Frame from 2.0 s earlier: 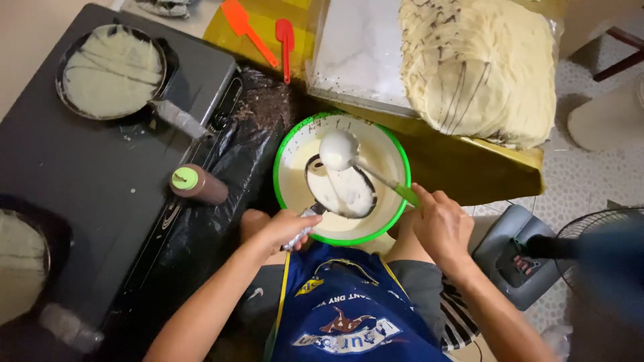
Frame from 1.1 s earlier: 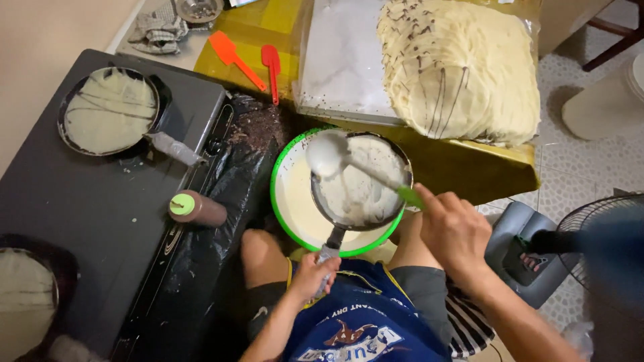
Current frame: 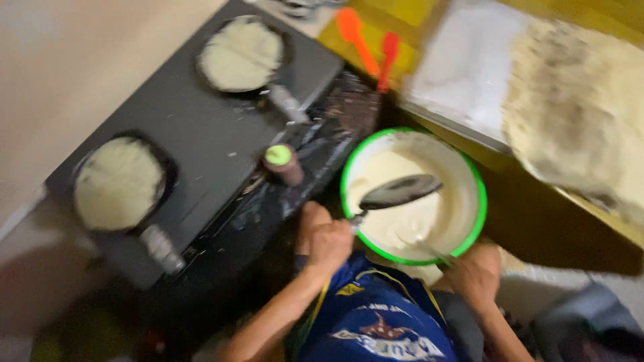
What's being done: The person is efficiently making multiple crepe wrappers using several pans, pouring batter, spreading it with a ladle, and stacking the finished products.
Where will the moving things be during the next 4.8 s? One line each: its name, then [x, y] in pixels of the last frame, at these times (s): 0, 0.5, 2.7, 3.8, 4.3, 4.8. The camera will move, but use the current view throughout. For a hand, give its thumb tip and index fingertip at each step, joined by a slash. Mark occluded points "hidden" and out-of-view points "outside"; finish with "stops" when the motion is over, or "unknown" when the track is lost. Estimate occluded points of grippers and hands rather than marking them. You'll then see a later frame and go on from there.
small black crepe pan with wrapped handle: [399, 192] [405, 197] [120, 188] stops
small black crepe pan with wrapped handle: [119, 184] [119, 184] outside [279, 195] [397, 208] [305, 173]
ladle with green handle: [427, 250] [441, 261] stops
chocolate squeeze bottle with green cap: [285, 165] [285, 165] [285, 165] [341, 192] [432, 239] [393, 168]
left hand: [344, 229]/[341, 235] [376, 255]/[372, 257] [310, 224]/[297, 216] [289, 276]/[284, 288] [370, 271]/[361, 280] [306, 258]/[304, 267]
right hand: [447, 264]/[458, 263] [216, 241]/[223, 234] [606, 36]/[612, 7] [328, 205]/[347, 174] [432, 259]/[440, 233] [379, 176]/[410, 146]

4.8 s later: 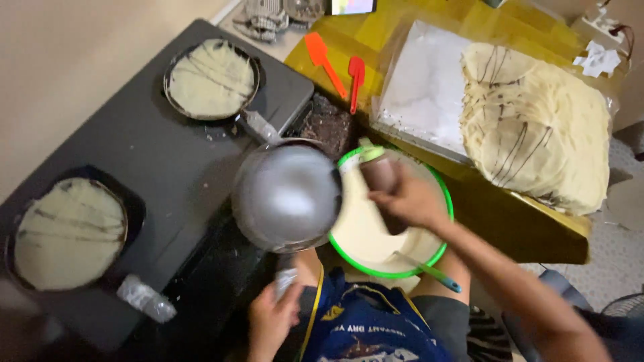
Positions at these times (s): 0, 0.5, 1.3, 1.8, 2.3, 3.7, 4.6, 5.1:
small black crepe pan with wrapped handle: [288, 195] [223, 206] [371, 200] [374, 192] [374, 195] [433, 221] [389, 211] [355, 210]
ladle with green handle: [425, 268] [425, 268] [447, 233] [423, 209] [430, 187] [477, 203] [418, 259] [428, 267]
chocolate squeeze bottle with green cap: [382, 186] [329, 192] [258, 200] stops
left hand: [299, 284]/[297, 294] [269, 310]/[263, 311] [339, 249]/[317, 248] [350, 235]/[338, 251] [357, 257]/[356, 271] [385, 286]/[378, 292] [341, 253]/[330, 255] [342, 255]/[328, 262]
right hand: [369, 195]/[392, 164] [289, 227]/[293, 205] [484, 258]/[485, 252] [480, 256]/[464, 231] [492, 237]/[474, 214] [546, 265]/[529, 242] [441, 274]/[446, 279] [348, 170]/[345, 156]

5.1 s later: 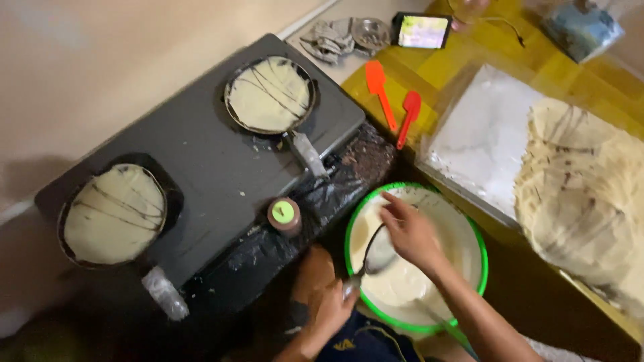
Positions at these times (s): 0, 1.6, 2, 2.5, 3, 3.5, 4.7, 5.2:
small black crepe pan with wrapped handle: [380, 249] [271, 97] stops
small black crepe pan with wrapped handle: [269, 96] [593, 119] [552, 80] [206, 207] [296, 241] [423, 284] [350, 241] [396, 247]
ladle with green handle: [443, 322] [443, 322] [443, 322] [443, 322] [443, 322] hidden [432, 316] [471, 303]
chocolate squeeze bottle with green cap: [286, 217] [286, 217] [286, 217] [286, 217] [384, 257] [458, 338] [286, 219] [286, 219]
left hand: [357, 291]/[341, 294] [331, 260]/[354, 273] [402, 261]/[398, 248] [264, 317]/[259, 314] [291, 334]/[289, 348] [380, 345]/[370, 358] [317, 338]/[309, 342] [354, 291]/[334, 289]
right hand: [383, 212]/[382, 195] [608, 183]/[628, 159] [556, 177]/[557, 185] [308, 241]/[322, 227] [368, 265]/[387, 225] [463, 352]/[466, 318] [449, 319]/[454, 316] [524, 346]/[524, 337]

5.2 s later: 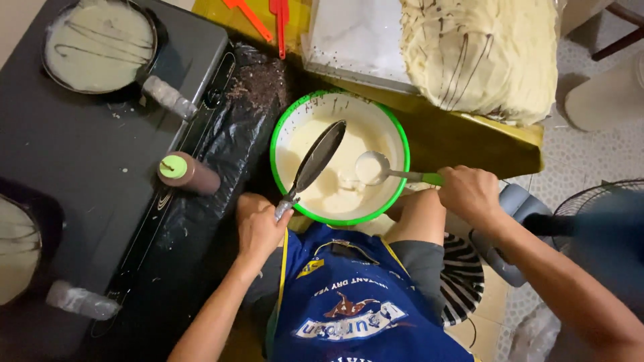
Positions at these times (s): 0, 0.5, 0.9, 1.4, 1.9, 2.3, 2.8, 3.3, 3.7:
small black crepe pan with wrapped handle: [319, 157] [308, 139] [313, 149] [348, 150] [353, 163] [356, 158] [321, 152] [340, 165] [332, 160]
ladle with green handle: [396, 174] [363, 145] [357, 129] [361, 145] [393, 143] [401, 143] [402, 145] [379, 196] [376, 198]
left hand: [292, 211]/[275, 219] [292, 191]/[290, 211] [300, 210]/[309, 228] [321, 194]/[322, 215] [324, 220]/[316, 235] [328, 225]/[322, 241] [302, 218]/[290, 230] [298, 218]/[289, 224] [307, 223]/[297, 231]
right hand: [446, 188]/[446, 182] [426, 186]/[418, 163] [428, 174]/[418, 149] [418, 189]/[414, 165] [440, 193]/[442, 171] [456, 199]/[462, 177] [454, 198]/[457, 181] [406, 207]/[407, 207] [360, 220]/[358, 199]

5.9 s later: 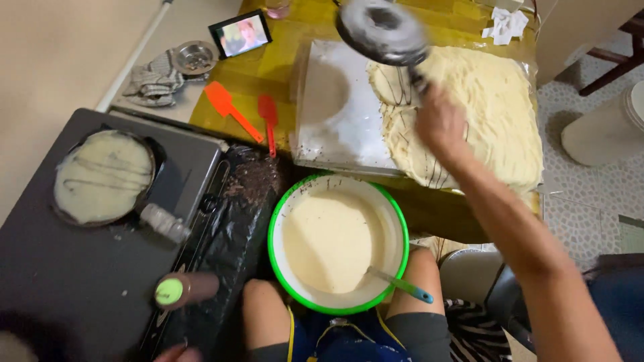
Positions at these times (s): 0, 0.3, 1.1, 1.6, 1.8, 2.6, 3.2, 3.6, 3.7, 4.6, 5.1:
small black crepe pan with wrapped handle: [382, 32] [200, 202] [199, 325] [327, 278] [325, 280] outside [308, 256] [318, 241] [321, 239] [303, 211] [339, 254]
ladle with green handle: [394, 282] [394, 282] [394, 282] [394, 282] [394, 282] [394, 282] [391, 257] [368, 272] [356, 269] [342, 262] [359, 242]
chocolate squeeze bottle with green cap: [187, 290] [187, 290] [250, 288] [360, 331] [371, 312] [194, 291] [184, 298] stops
left hand: [208, 325]/[209, 343] [290, 324]/[270, 290] outside outside outside outside [291, 329]/[277, 340] [295, 299]/[290, 312] [295, 297]/[294, 312] [316, 292]/[322, 306] [322, 308]/[312, 327]
right hand: [428, 100]/[426, 100] [303, 259]/[294, 285] [241, 311]/[244, 260] [364, 337]/[363, 295] [378, 325]/[377, 287] [231, 305]/[230, 265] [433, 263]/[429, 259] [436, 295]/[425, 271] [427, 298]/[416, 274] [426, 305]/[406, 281] [414, 284]/[409, 262]

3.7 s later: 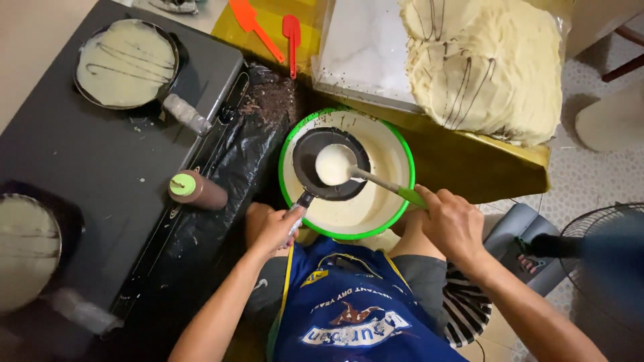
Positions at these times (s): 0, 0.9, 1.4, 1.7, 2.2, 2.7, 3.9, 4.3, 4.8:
small black crepe pan with wrapped handle: [330, 165] [317, 131] [350, 172] [354, 165] [330, 175] [335, 174] [166, 51] [125, 68] [125, 70]
small black crepe pan with wrapped handle: [127, 63] [127, 63] [127, 63] [127, 63] [127, 63] [127, 63] outside [377, 51] [451, 6]
ladle with green handle: [366, 177] [355, 162] [370, 162] [398, 154] [400, 162] [376, 213] [391, 224] stops
left hand: [302, 208]/[298, 224] [322, 205]/[326, 220] [328, 215]/[316, 233] [324, 227]/[319, 241] [309, 227]/[292, 234] [296, 225]/[292, 229] [211, 122]/[222, 136] [174, 113]/[189, 121] [277, 201]/[299, 205]
right hand: [428, 213]/[420, 191] [428, 209]/[413, 184] [416, 204]/[414, 186] [439, 206]/[441, 182] [438, 201]/[439, 186] [396, 226]/[406, 228] [272, 25]/[265, 48] [425, 119]/[404, 117] [488, 58]/[497, 32]

